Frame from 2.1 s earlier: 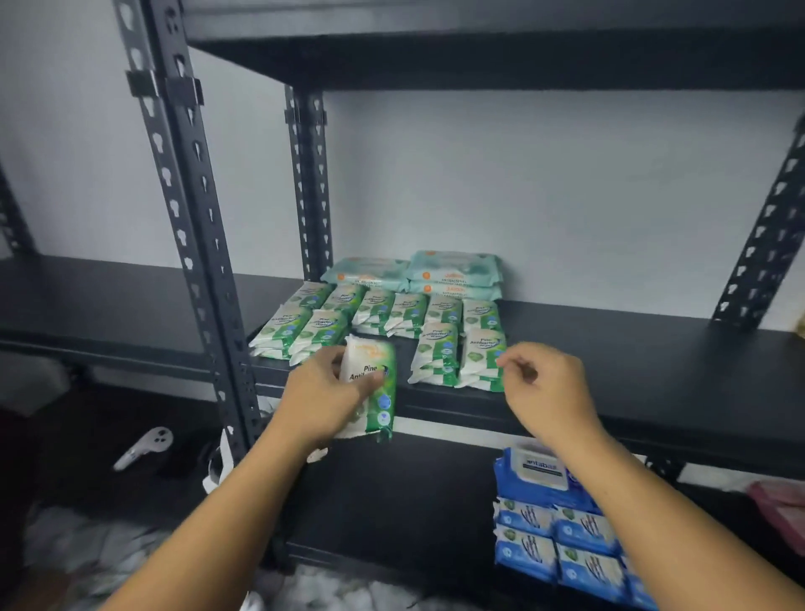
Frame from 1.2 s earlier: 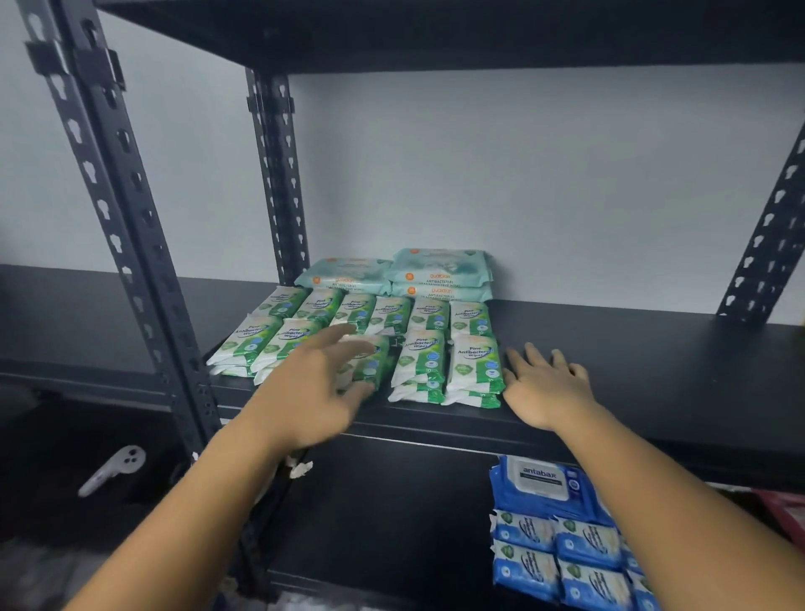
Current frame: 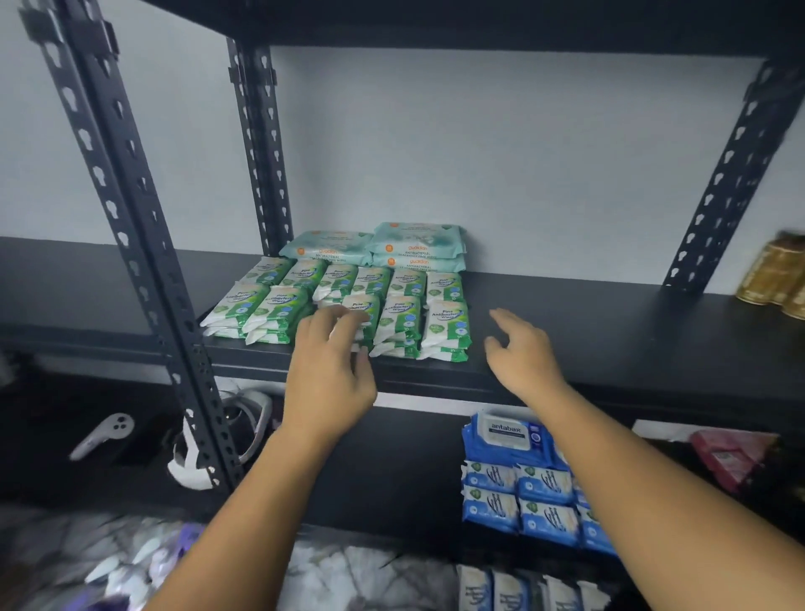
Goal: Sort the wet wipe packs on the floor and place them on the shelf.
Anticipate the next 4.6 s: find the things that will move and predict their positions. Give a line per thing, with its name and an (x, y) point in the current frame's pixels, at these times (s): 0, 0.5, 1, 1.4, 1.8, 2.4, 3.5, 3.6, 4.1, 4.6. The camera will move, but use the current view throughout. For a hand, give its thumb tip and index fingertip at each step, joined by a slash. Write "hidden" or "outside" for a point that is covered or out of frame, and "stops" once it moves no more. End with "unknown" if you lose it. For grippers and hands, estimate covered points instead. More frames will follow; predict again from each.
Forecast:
stack of three blue Antabax packs: (507, 438) (507, 438) (507, 438) (512, 442) (506, 439) (503, 437) (543, 488) (560, 484) (626, 349) (601, 335)
left hand: (358, 356)/(366, 322) (496, 481)/(496, 472) (490, 437)/(481, 445) (507, 435)/(487, 426) (489, 441)/(476, 425) (491, 443)/(461, 417) (519, 486)/(491, 433) (535, 479)/(499, 420) (602, 316)/(555, 284) (588, 315)/(528, 280)
right hand: (491, 337)/(491, 309) (596, 479)/(578, 467) (561, 457)/(566, 440) (535, 449)/(544, 451) (524, 433)/(541, 437) (511, 436)/(544, 427) (571, 484)/(610, 448) (594, 478)/(631, 438) (687, 313)/(677, 315) (650, 309)/(654, 305)

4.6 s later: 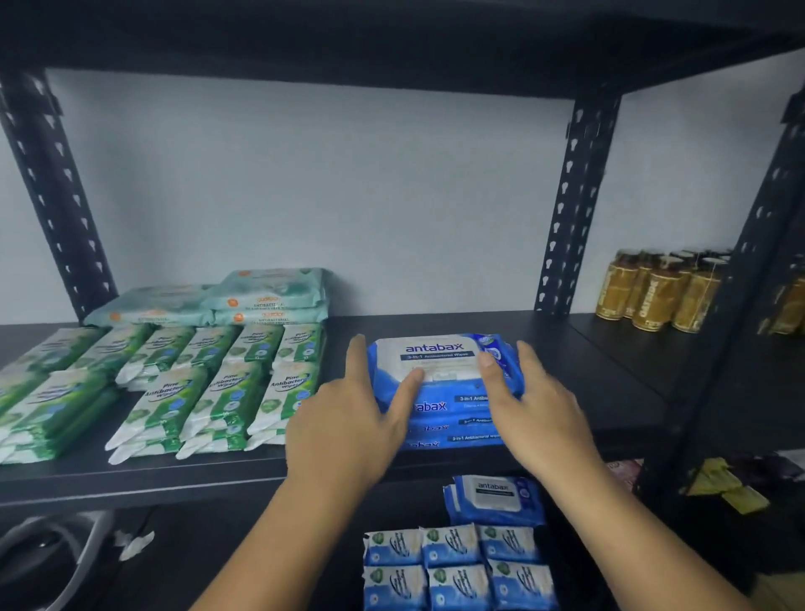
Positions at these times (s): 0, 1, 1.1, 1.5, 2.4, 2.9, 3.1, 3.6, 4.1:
stack of three blue Antabax packs: (443, 388) (424, 306) (423, 303) (422, 297) (424, 304) stops
left hand: (420, 371)/(363, 332) (405, 320)/(420, 289) (404, 317)/(417, 287) (405, 329)/(412, 294) (450, 517)/(483, 502) (454, 516)/(447, 493) (463, 508)/(462, 503) (470, 493)/(462, 498) (470, 493)/(451, 481)
right hand: (484, 354)/(497, 343) (460, 338)/(446, 302) (457, 333)/(444, 297) (449, 328)/(442, 286) (552, 493)/(538, 473) (547, 521)/(545, 511) (543, 519)/(556, 506) (523, 497)/(520, 493) (509, 499)/(516, 491)

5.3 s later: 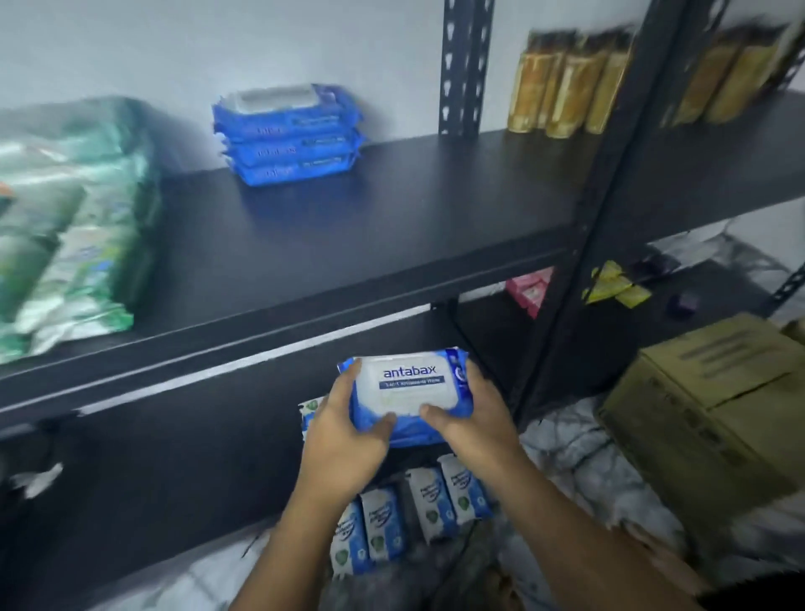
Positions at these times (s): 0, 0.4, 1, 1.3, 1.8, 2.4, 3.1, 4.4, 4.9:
stack of two blue Antabax packs: (406, 393) (405, 389) (337, 190) (345, 214) (355, 213) (446, 148) (414, 114) stops
left hand: (389, 417)/(362, 358) (346, 438)/(286, 330) (266, 167)/(226, 119) (295, 205)/(266, 177) (319, 281)/(322, 225) (428, 169)/(432, 134) (392, 134)/(387, 122) (291, 484)/(320, 474) (319, 568)/(324, 567)
right hand: (417, 408)/(446, 364) (486, 422)/(495, 304) (394, 157)/(441, 66) (383, 205)/(400, 160) (410, 263)/(392, 212) (486, 163)/(471, 135) (443, 132)/(429, 113) (417, 431)/(395, 414) (393, 515)/(391, 513)

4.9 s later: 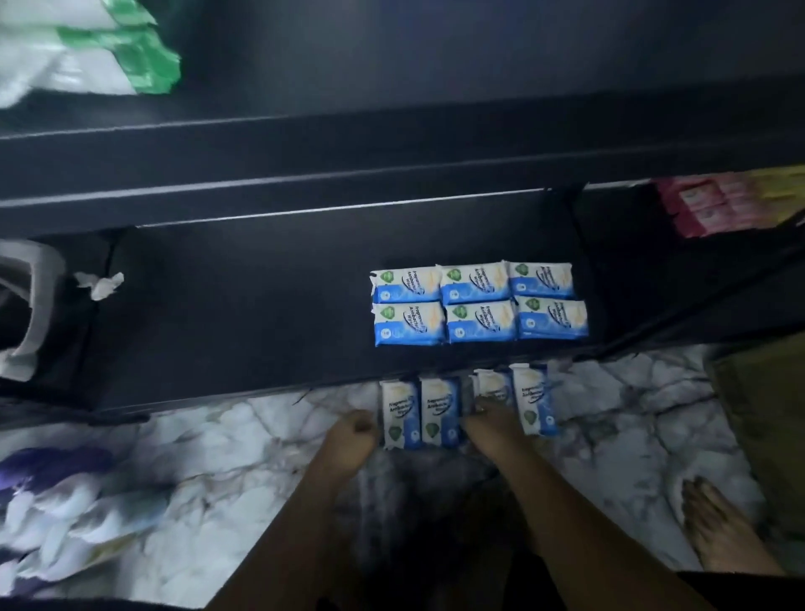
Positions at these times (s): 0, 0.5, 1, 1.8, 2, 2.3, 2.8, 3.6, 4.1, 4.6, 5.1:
small blue and white wipe packs: (400, 415) (403, 410) (397, 423) (404, 513) hidden outside outside outside outside outside outside
small blue and white wipe packs: (439, 411) (439, 408) (438, 416) (558, 449) hidden hidden outside outside outside outside outside
left hand: (377, 439)/(382, 440) (407, 405)/(396, 412) (399, 421)/(394, 420) (406, 481)/(413, 468) unknown
right hand: (461, 416)/(458, 411) (444, 402)/(460, 406) (435, 410)/(447, 412) (564, 453)/(578, 441) unknown

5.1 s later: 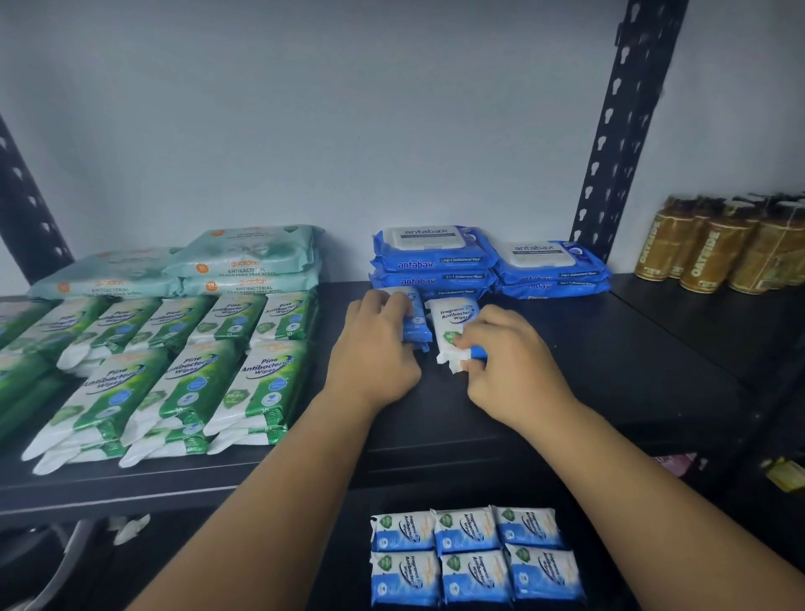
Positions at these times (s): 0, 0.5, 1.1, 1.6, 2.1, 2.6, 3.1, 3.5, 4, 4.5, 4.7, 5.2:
small blue and white wipe packs: (455, 329) (445, 315) (453, 316) stops
small blue and white wipe packs: outside outside outside outside outside outside outside outside (412, 429) (409, 421) (403, 423) (483, 418)
small blue and white wipe packs: outside outside outside outside outside outside outside outside (502, 409) (476, 409) (478, 410) (555, 411)
left hand: (405, 346)/(406, 314) (403, 344)/(405, 311) (454, 414)/(450, 356) outside outside outside outside outside/(420, 601) (427, 408)/(384, 367) (405, 388)/(368, 377) (432, 485)/(414, 396) (477, 471)/(488, 399)
right hand: (473, 366)/(460, 348) (474, 339)/(447, 322) (592, 411)/(596, 345) outside outside outside outside outside (496, 389)/(527, 379) (485, 392)/(498, 351) (476, 480)/(448, 399) (551, 473)/(523, 409)

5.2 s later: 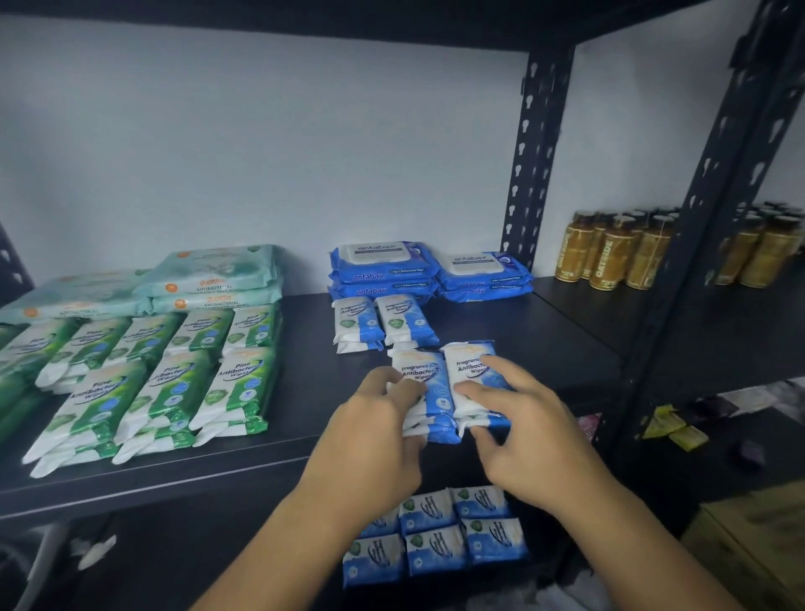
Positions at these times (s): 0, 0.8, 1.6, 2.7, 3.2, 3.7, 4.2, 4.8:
small blue and white wipe packs: (424, 393) (469, 322) (448, 312) (444, 313) (444, 313) (444, 313) hidden hidden
small blue and white wipe packs: (477, 383) (500, 314) (478, 304) (484, 306) (484, 306) (484, 306) hidden hidden
small blue and white wipe packs: (372, 559) (372, 559) (372, 559) (372, 559) (372, 559) (372, 559) (380, 554) (371, 580)
left hand: (421, 435)/(428, 379) (478, 346)/(463, 329) (453, 335)/(444, 315) (432, 368)/(445, 334) (352, 582)/(372, 557) (369, 549)/(367, 527) (376, 558)/(368, 540) (369, 582)/(355, 571)
right hand: (477, 432)/(455, 385) (511, 348)/(490, 313) (504, 331)/(468, 308) (519, 354)/(520, 336) (476, 557)/(470, 552) (440, 558)/(440, 565) (428, 538)/(425, 561) (427, 541)/(427, 564)

